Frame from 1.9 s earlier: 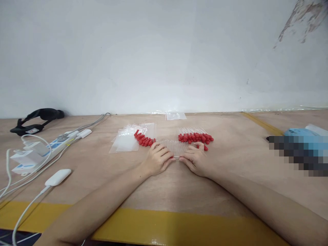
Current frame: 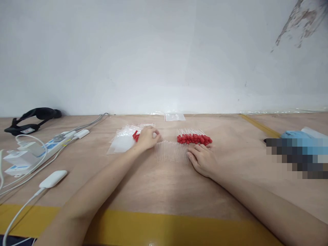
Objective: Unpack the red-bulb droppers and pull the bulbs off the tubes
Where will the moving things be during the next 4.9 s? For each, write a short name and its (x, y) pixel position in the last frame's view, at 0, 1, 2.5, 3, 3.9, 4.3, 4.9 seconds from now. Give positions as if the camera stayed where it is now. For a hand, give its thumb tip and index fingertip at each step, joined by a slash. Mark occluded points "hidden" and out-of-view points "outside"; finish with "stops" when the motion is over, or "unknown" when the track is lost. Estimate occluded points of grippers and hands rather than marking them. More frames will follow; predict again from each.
red rubber bulb: hidden (168, 157) (162, 157) (143, 138) (135, 133) hidden hidden
clear dropper tube: (161, 137) (180, 158) (190, 153) (194, 152) (193, 152) hidden hidden
left hand: (160, 134)/(158, 135) (166, 158)/(165, 157) (165, 157)/(165, 159) (149, 143)/(151, 137) (137, 135)/(137, 134) (156, 149)/(157, 149) (158, 151)/(159, 150)
right hand: (190, 153)/(189, 152) (187, 157)/(184, 144) (195, 155)/(189, 154) (197, 149)/(196, 150) (194, 149)/(194, 150) (189, 137)/(190, 138) (192, 131)/(191, 133)

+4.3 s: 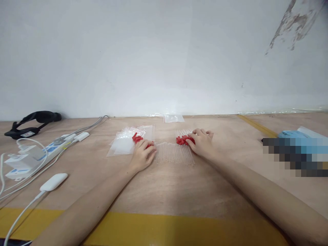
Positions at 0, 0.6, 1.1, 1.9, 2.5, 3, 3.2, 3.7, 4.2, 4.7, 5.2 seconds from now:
red rubber bulb: hidden (188, 132) (179, 156) (180, 161) (202, 141) (203, 141) hidden hidden hidden hidden hidden
clear dropper tube: hidden (180, 129) (170, 156) (172, 161) (155, 147) (157, 151) hidden hidden hidden hidden hidden
red rubber bulb: hidden hidden hidden hidden hidden hidden hidden (196, 132) (180, 154) (178, 157) (179, 161)
clear dropper tube: hidden hidden hidden hidden hidden hidden hidden (189, 131) (170, 154) (171, 156) (171, 160)
left hand: (155, 151)/(157, 150) (157, 153)/(159, 151) (169, 158)/(171, 156) (170, 162)/(170, 162) (153, 149)/(157, 145) (162, 159)/(162, 152) (162, 161)/(165, 151) (160, 158)/(163, 149) (169, 155)/(173, 151) (170, 157)/(174, 156) (171, 161)/(173, 160)
right hand: (188, 138)/(189, 139) (191, 132)/(190, 134) (183, 158)/(180, 157) (181, 161)/(178, 159) (200, 145)/(199, 143) (199, 141)/(199, 140) (195, 140)/(195, 135) (198, 132)/(196, 131) (184, 156)/(180, 152) (177, 159)/(175, 158) (181, 162)/(176, 159)

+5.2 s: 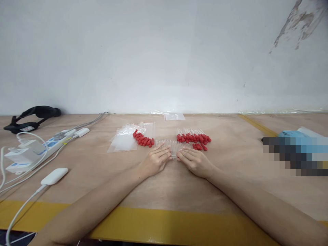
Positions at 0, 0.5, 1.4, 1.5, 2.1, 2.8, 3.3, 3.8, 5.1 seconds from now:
red rubber bulb: (179, 158) (179, 158) (206, 137) (208, 138) (204, 144) hidden hidden hidden hidden
clear dropper tube: (172, 157) (172, 158) (158, 140) (158, 139) (158, 149) hidden hidden hidden hidden
red rubber bulb: hidden hidden hidden hidden hidden (192, 136) (182, 148) (178, 155) (208, 139)
clear dropper tube: hidden hidden hidden hidden hidden hidden (172, 147) (172, 155) (160, 141)
left hand: (171, 158)/(173, 157) (170, 159)/(173, 158) (153, 143)/(157, 139) (153, 144)/(158, 139) (164, 156)/(165, 148) (162, 158)/(165, 151) (167, 151)/(171, 143) (171, 156)/(174, 155) (158, 145)/(164, 140)
right hand: (181, 159)/(176, 156) (185, 160)/(178, 157) (207, 137)/(203, 136) (207, 139)/(204, 135) (200, 143)/(202, 145) (188, 135)/(191, 139) (187, 149)/(184, 146) (178, 157)/(176, 154) (206, 141)/(203, 136)

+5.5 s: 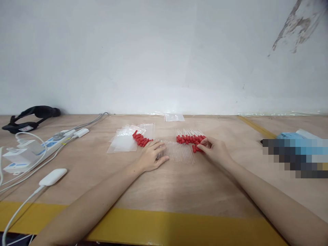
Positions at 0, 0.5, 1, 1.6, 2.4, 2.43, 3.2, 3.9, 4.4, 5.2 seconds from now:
red rubber bulb: hidden hidden (200, 136) (179, 151) (177, 154) (177, 154) (207, 139) (206, 141) (206, 139) hidden
clear dropper tube: hidden hidden hidden (170, 151) (171, 154) (171, 154) (161, 139) (161, 147) hidden hidden
left hand: (168, 157)/(168, 148) (167, 157)/(170, 148) (167, 156)/(169, 147) (168, 154)/(173, 147) (167, 156)/(172, 156) (167, 156)/(172, 156) (155, 144)/(161, 137) (167, 157)/(167, 145) (167, 157)/(169, 146) (166, 153)/(168, 143)
right hand: (199, 145)/(201, 146) (199, 138)/(199, 139) (195, 134)/(198, 138) (182, 152)/(179, 150) (179, 157)/(174, 155) (179, 157)/(174, 155) (203, 141)/(202, 139) (203, 143)/(202, 142) (201, 139)/(200, 141) (185, 133)/(187, 138)

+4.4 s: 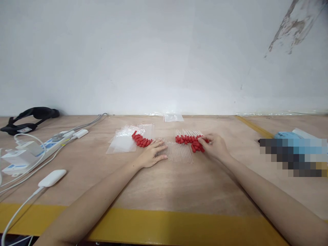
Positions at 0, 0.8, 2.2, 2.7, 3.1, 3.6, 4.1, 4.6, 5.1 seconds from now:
red rubber bulb: hidden (185, 135) (174, 152) (177, 155) (205, 132) (199, 144) hidden hidden hidden
clear dropper tube: hidden hidden (169, 153) (171, 155) (163, 139) (164, 145) hidden hidden hidden
left hand: (166, 157)/(169, 147) (165, 153)/(167, 144) (167, 152)/(169, 152) (166, 154)/(168, 155) (157, 146)/(163, 140) (163, 146)/(166, 147) (167, 145)/(167, 144) (165, 161)/(167, 145) (166, 152)/(167, 143)
right hand: (200, 139)/(199, 141) (184, 134)/(185, 138) (175, 154)/(172, 152) (179, 157)/(175, 155) (206, 134)/(202, 131) (195, 144)/(197, 146) (188, 141)/(190, 144) (181, 139)/(185, 143) (189, 136)/(188, 135)

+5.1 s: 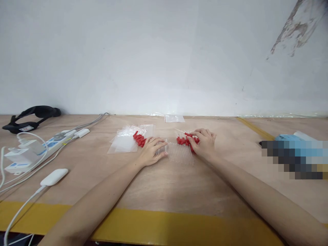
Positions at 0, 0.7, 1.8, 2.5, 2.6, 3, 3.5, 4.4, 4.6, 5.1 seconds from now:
red rubber bulb: (188, 135) (176, 152) (211, 128) (209, 138) (209, 139) hidden hidden hidden hidden hidden
clear dropper tube: (180, 131) (171, 153) (169, 139) (168, 146) (168, 147) hidden hidden hidden hidden hidden
red rubber bulb: hidden hidden hidden hidden hidden (205, 134) (179, 150) (177, 156) (179, 153) (208, 130)
clear dropper tube: hidden hidden hidden hidden hidden (200, 129) (170, 149) (171, 156) (172, 153) (161, 135)
left hand: (167, 153)/(168, 144) (169, 153)/(170, 153) (164, 143)/(168, 139) (171, 153)/(171, 151) (172, 153)/(171, 147) (172, 158)/(174, 149) (168, 150)/(171, 145) (171, 155)/(170, 156) (171, 154)/(171, 154) (155, 142)/(161, 137)
right hand: (190, 137)/(190, 136) (176, 154)/(175, 153) (210, 129)/(208, 128) (207, 137)/(209, 140) (207, 138)/(209, 142) (206, 132)/(208, 137) (181, 151)/(181, 151) (178, 156)/(176, 155) (182, 153)/(177, 152) (206, 133)/(204, 130)

